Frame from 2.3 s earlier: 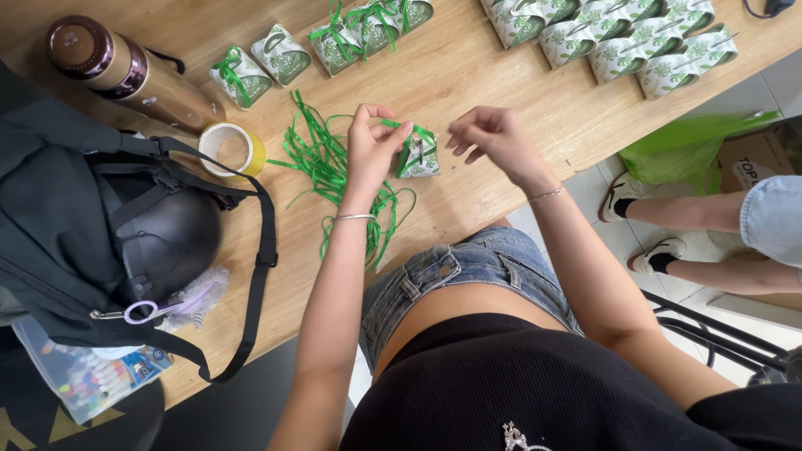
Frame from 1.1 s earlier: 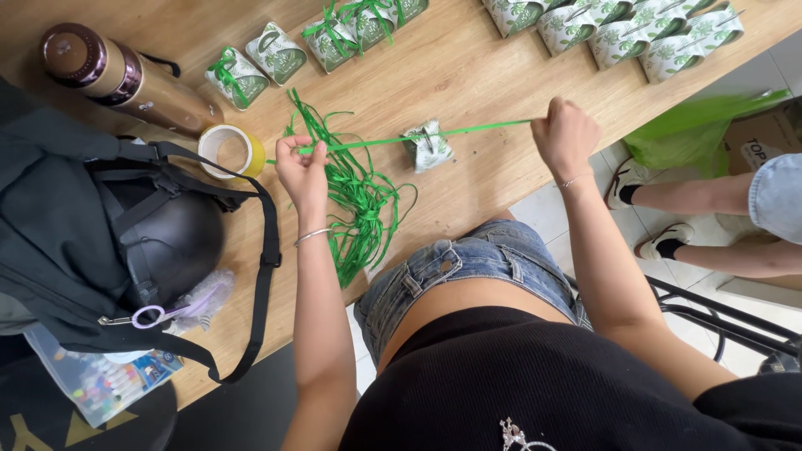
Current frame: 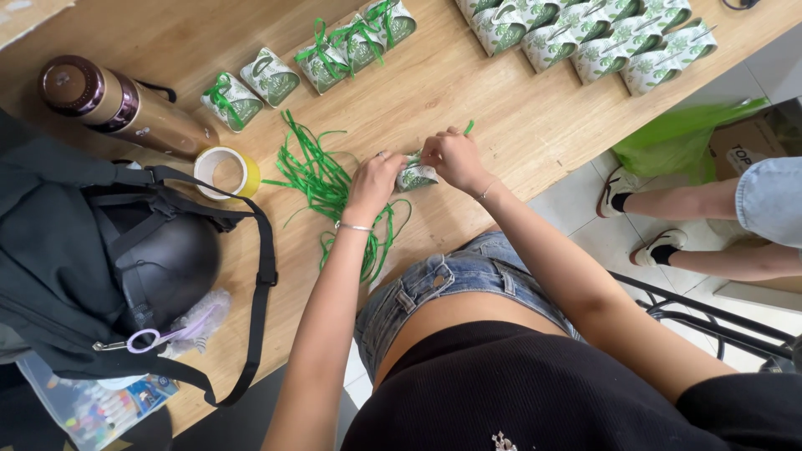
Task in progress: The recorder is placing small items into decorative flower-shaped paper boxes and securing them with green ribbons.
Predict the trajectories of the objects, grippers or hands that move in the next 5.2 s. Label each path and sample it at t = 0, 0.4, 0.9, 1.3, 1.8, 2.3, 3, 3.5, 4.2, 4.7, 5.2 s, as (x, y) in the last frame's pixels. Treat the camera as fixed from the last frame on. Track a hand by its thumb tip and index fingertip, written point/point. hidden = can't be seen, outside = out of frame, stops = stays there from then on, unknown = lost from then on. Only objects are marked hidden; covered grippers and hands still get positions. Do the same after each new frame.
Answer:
left hand: (400, 163)/(404, 161) (397, 168)/(396, 176) (399, 151)/(410, 147) (406, 153)/(410, 151) (410, 155)/(409, 152) (412, 161)/(408, 157) (409, 165)/(405, 162) (404, 167)/(400, 162) (405, 166)/(398, 159) (381, 169)/(368, 161) (379, 164)/(371, 166)
right hand: (427, 161)/(428, 161) (432, 156)/(433, 161) (426, 131)/(423, 143) (423, 143)/(421, 150) (423, 155)/(419, 147) (422, 157)/(416, 151) (418, 173)/(422, 160) (418, 160)/(421, 151) (423, 169)/(424, 172) (435, 168)/(436, 171) (437, 165)/(441, 167)

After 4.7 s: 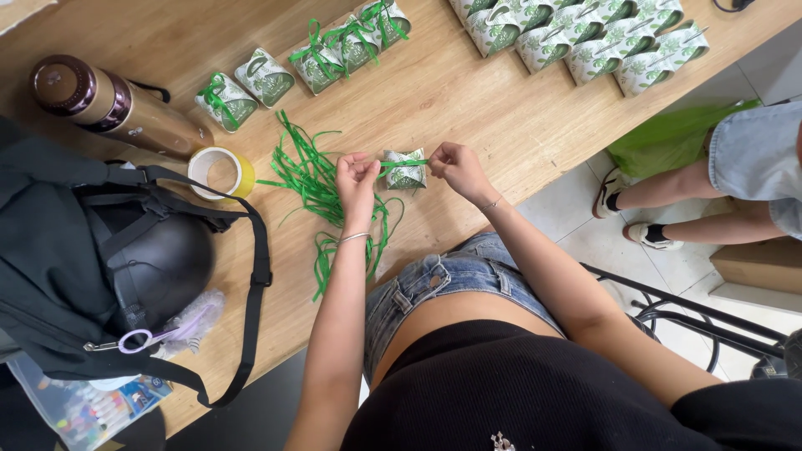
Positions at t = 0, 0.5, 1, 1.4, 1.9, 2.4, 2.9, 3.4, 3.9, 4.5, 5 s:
left hand: (378, 163)/(364, 155) (375, 159)/(367, 160) (404, 167)/(391, 155) (399, 172)/(394, 166) (398, 186)/(388, 186) (387, 164)/(373, 152) (406, 150)/(402, 148) (405, 175)/(400, 152) (400, 161)/(397, 157) (392, 169)/(398, 177) (412, 180)/(388, 153)
right hand: (431, 162)/(432, 165) (434, 158)/(438, 160) (420, 160)/(414, 141) (408, 179)/(415, 174) (418, 183)/(421, 175) (422, 167)/(428, 148) (420, 150)/(421, 147) (427, 149)/(428, 141) (423, 175)/(424, 171) (413, 164)/(403, 170) (438, 145)/(437, 133)

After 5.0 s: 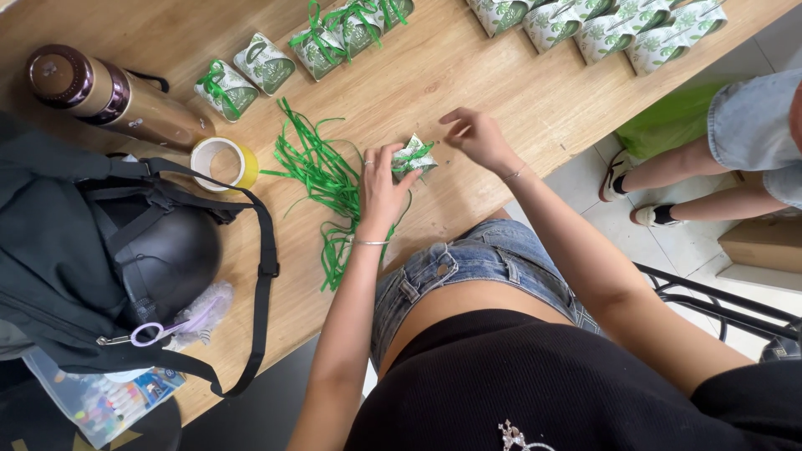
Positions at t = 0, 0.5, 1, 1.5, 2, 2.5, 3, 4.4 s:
left hand: (419, 173)/(395, 145) (411, 159)/(408, 151) (420, 164)/(416, 142) (416, 158)/(410, 148) (413, 161)/(424, 149) (407, 154)/(411, 150) (420, 153)/(407, 132) (412, 159)/(402, 158)
right hand: (445, 136)/(444, 125) (426, 167)/(432, 159) (433, 150)/(438, 149) (427, 131)/(434, 135) (428, 134)/(432, 135) (430, 147)/(434, 148) (431, 166)/(442, 151) (415, 154)/(409, 142)

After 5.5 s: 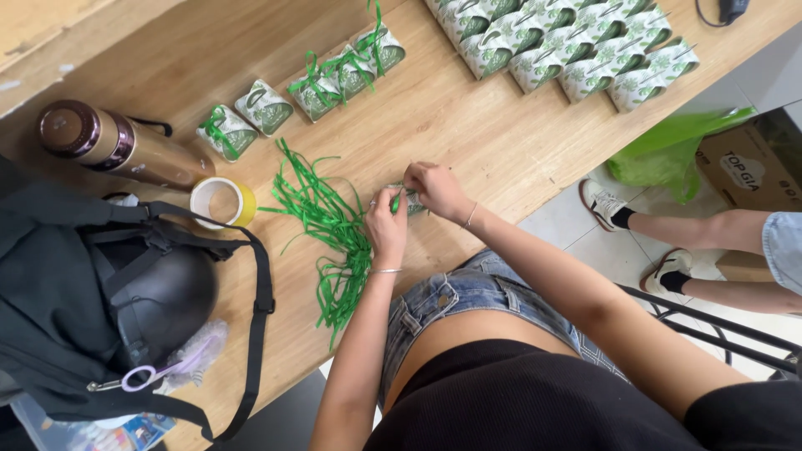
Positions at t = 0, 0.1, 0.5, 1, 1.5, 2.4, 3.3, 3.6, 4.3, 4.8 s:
green and white paper gift box: (406, 200) (410, 198) (428, 147) outside (429, 35) outside stops
green ribbon strand: (397, 200) (397, 197) (429, 136) outside (428, 34) hidden outside stops
green ribbon strand: hidden hidden hidden hidden hidden (391, 220) (419, 183) (426, 182) (545, 162) (550, 145)
left hand: (402, 191)/(396, 193) (403, 193)/(397, 194) (396, 211)/(379, 192) (351, 215)/(345, 210) (348, 219)/(346, 213) (404, 227)/(394, 217) (399, 152)/(403, 148) (396, 150)/(399, 152) (416, 152)/(416, 149) (542, 69)/(544, 60)
right hand: (417, 185)/(411, 183) (413, 186)/(410, 182) (436, 149)/(432, 143) outside (453, 25)/(455, 24) (401, 210)/(402, 210) (418, 152)/(413, 153) (418, 149)/(415, 151) (635, 72)/(630, 78) (569, 66)/(563, 70)

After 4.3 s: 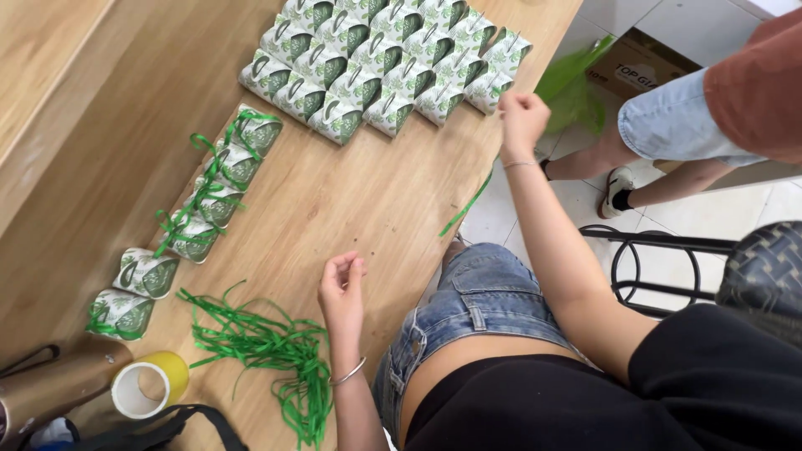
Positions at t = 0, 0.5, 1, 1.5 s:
green ribbon strand: (476, 197) (473, 180) (476, 180) (463, 178)
green and white paper gift box: (437, 101) (437, 101) (457, 118) (442, 124)
left hand: (357, 261)/(355, 255) (430, 125)/(429, 116) (431, 130)/(430, 127) (425, 144)/(425, 134)
right hand: (510, 92)/(509, 98) (453, 108)/(449, 112) (459, 127)/(460, 133) (436, 136)/(430, 141)

